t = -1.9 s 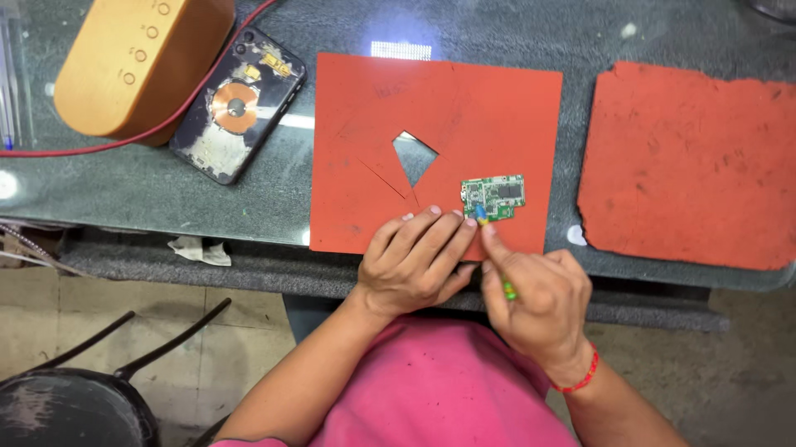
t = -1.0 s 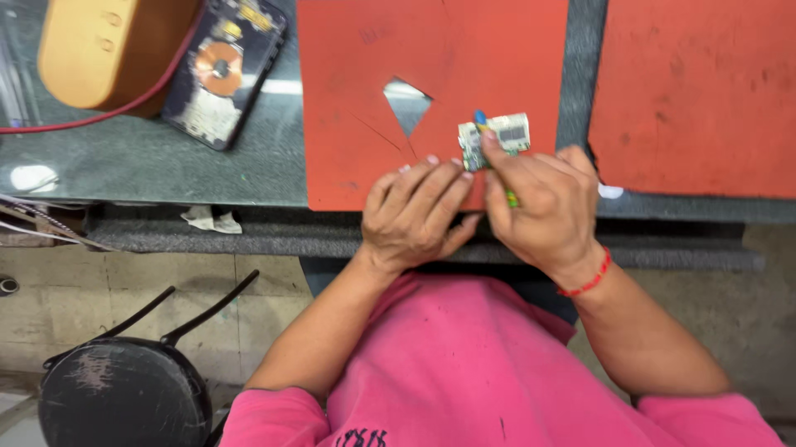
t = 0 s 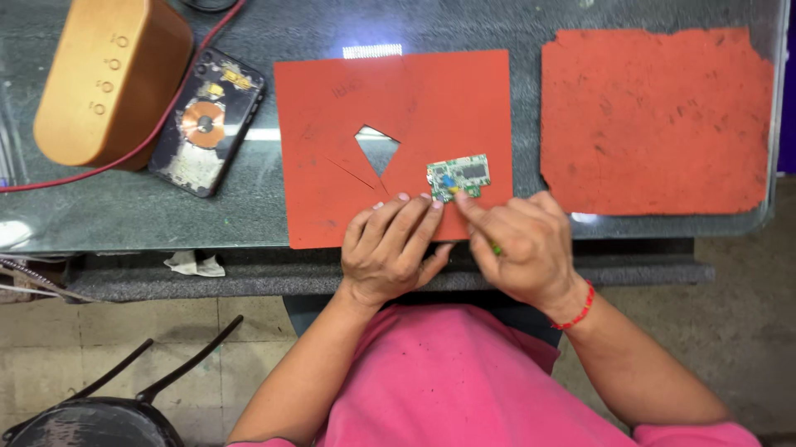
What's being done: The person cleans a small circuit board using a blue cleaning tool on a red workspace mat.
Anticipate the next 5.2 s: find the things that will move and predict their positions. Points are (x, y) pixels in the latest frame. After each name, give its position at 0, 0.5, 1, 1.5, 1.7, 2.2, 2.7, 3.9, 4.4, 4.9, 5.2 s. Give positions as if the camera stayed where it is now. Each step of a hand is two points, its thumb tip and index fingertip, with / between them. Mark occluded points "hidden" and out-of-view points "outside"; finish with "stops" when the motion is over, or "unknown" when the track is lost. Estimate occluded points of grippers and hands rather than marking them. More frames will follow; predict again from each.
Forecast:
small green circuit board: (459, 176) (460, 182) (458, 186) (457, 187) (456, 185) (453, 182) (455, 181) (457, 192) stops
blue-tipped cleaning brush with yellow-green handle: (480, 223) (480, 237) (503, 185) (520, 174) (510, 168) (484, 164) (491, 181) (518, 183) (513, 176) (519, 164) (489, 191)
left hand: (450, 239)/(437, 201) (448, 242)/(435, 205) (447, 244)/(434, 207) (445, 245)/(434, 208) (446, 244)/(432, 206) (443, 243)/(430, 204) (444, 242)/(430, 202) (445, 234)/(440, 215) stops
right hand: (469, 223)/(451, 190) (479, 235)/(461, 204) (512, 199)/(479, 180) (499, 190)/(485, 185) (494, 188)/(470, 179) (478, 179)/(446, 175) (495, 181)/(468, 178) (514, 202)/(473, 182) (492, 195)/(467, 180) (497, 184)/(472, 173) (491, 193)/(461, 183)

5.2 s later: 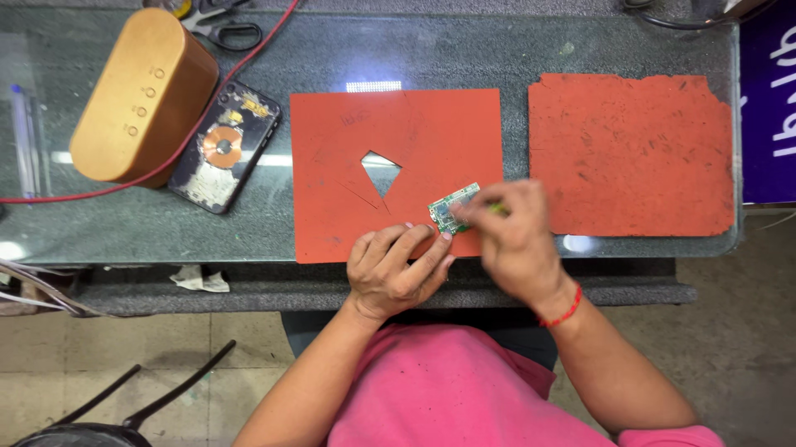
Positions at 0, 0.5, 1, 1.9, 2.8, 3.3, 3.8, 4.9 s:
blue-tipped cleaning brush with yellow-green handle: (485, 210) (489, 213) (500, 224) (485, 218) (534, 191) (494, 202) (483, 210) (457, 202)
left hand: (447, 250)/(446, 232) (446, 248)/(446, 232) (444, 250)/(445, 235) (444, 249)/(444, 233) (446, 250)/(444, 237) (444, 248)/(441, 235) (438, 242)/(424, 199) (428, 243)/(429, 225)
right hand: (487, 212)/(459, 203) (496, 211)/(467, 205) (502, 232)/(476, 220) (496, 224)/(466, 209) (516, 201)/(502, 187) (486, 216)/(460, 207) (478, 219)/(454, 213) (466, 202)/(440, 206)

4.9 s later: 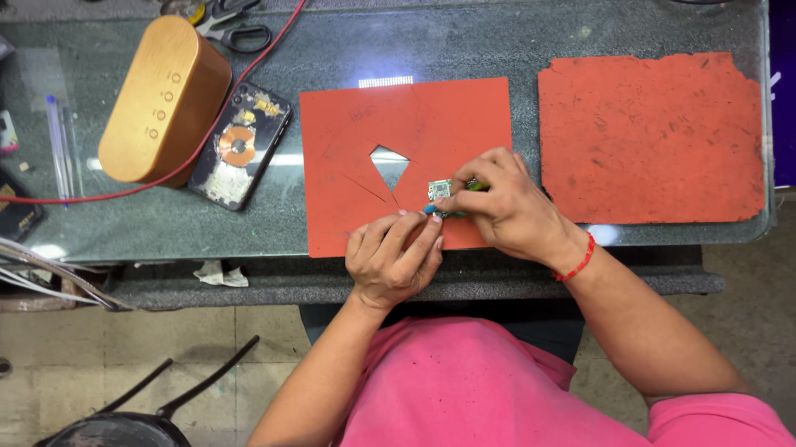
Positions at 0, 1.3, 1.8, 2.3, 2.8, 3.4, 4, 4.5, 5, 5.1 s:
blue-tipped cleaning brush with yellow-green handle: (464, 194) (504, 171) (483, 165) (459, 182) (474, 181) (507, 194) (491, 227) (486, 245) (487, 231) (487, 233)
right hand: (474, 194)/(447, 198) (501, 187)/(478, 191) (491, 180)/(471, 189) (467, 183)/(449, 193) (485, 194)/(461, 194) (504, 208)/(478, 196) (485, 242)/(475, 204) (478, 243)/(478, 200) (482, 236)/(479, 195) (478, 233)/(474, 192)

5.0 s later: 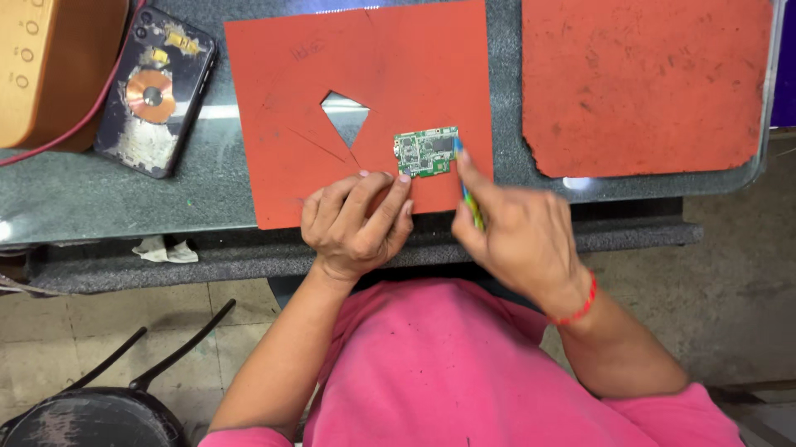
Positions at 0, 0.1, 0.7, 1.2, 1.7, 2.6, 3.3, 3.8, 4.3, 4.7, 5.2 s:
blue-tipped cleaning brush with yellow-green handle: (470, 195) (470, 198) (462, 203) (453, 214) (448, 181) (439, 209) (476, 159) (485, 144) (456, 142) (474, 154) (494, 154)
right hand: (464, 201)/(461, 152) (459, 197)/(454, 150) (450, 203)/(444, 156) (447, 207)/(443, 158) (445, 204)/(444, 158) (442, 215)/(425, 171) (479, 182)/(441, 150) (474, 168)/(440, 152) (442, 164)/(416, 154) (467, 169)/(439, 160) (478, 174)/(444, 154)

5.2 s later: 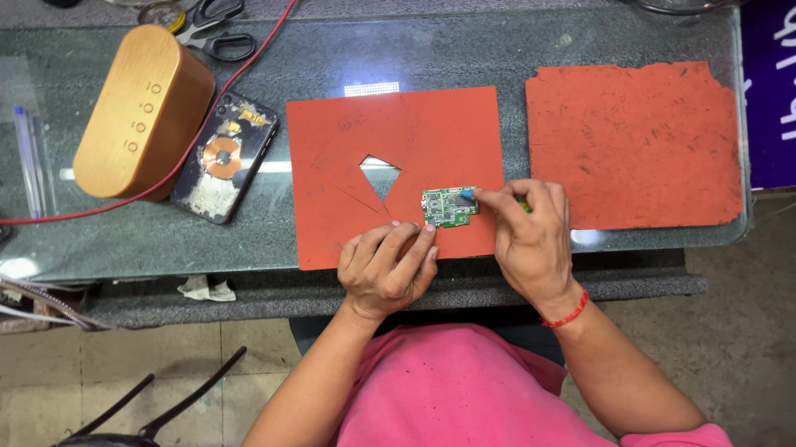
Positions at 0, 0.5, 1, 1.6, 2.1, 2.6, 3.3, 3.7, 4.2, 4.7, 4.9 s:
blue-tipped cleaning brush with yellow-green handle: (509, 201) (481, 185) (492, 206) (486, 203) (495, 194) (511, 195) (472, 174) (460, 198) (481, 216) (504, 200) (498, 198)
left hand: (432, 242)/(431, 224) (435, 240)/(434, 220) (434, 238)/(434, 219) (435, 239)/(433, 220) (437, 238)/(436, 218) (436, 239)/(433, 220) (430, 240)/(429, 220) (430, 239)/(430, 221) (443, 243)/(423, 186) (443, 242)/(413, 203) (441, 243)/(407, 213)
right hand: (496, 218)/(467, 201) (466, 200)/(443, 195) (497, 212)/(468, 208) (485, 212)/(461, 203) (497, 203)/(474, 199) (495, 202)/(470, 198) (461, 191)/(440, 190) (463, 202)/(441, 205) (484, 222)/(460, 219) (495, 219)/(466, 203) (480, 218)/(457, 204)

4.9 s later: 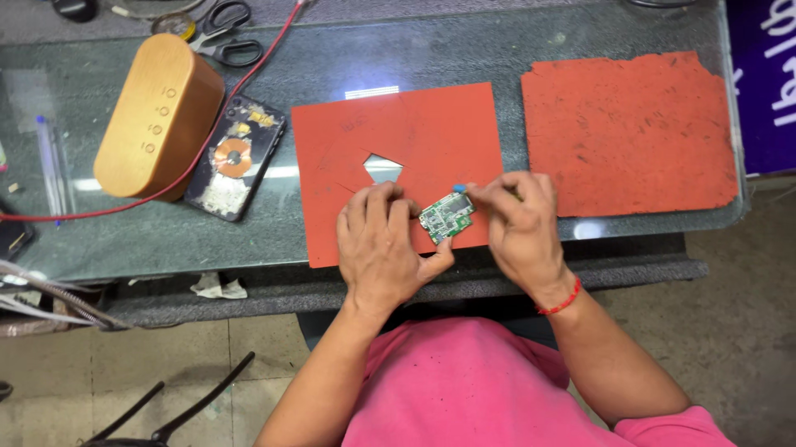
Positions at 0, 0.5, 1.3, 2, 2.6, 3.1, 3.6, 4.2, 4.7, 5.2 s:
blue-tipped cleaning brush with yellow-green handle: (499, 194) (487, 202) (495, 192) (490, 203) (482, 208) (463, 213) (472, 218) (505, 188) (500, 189) (474, 195)
left hand: (444, 238)/(411, 210) (445, 232)/(409, 212) (439, 233)/(409, 210) (435, 244)/(430, 231) stops
right hand: (482, 214)/(459, 200) (477, 220)/(452, 212) (479, 210)/(455, 200) (488, 218)/(461, 207) (481, 214)/(452, 204) (469, 215)/(440, 204) (482, 212)/(455, 206) (493, 207)/(466, 200) (486, 210)/(459, 201) (463, 213)/(437, 206)

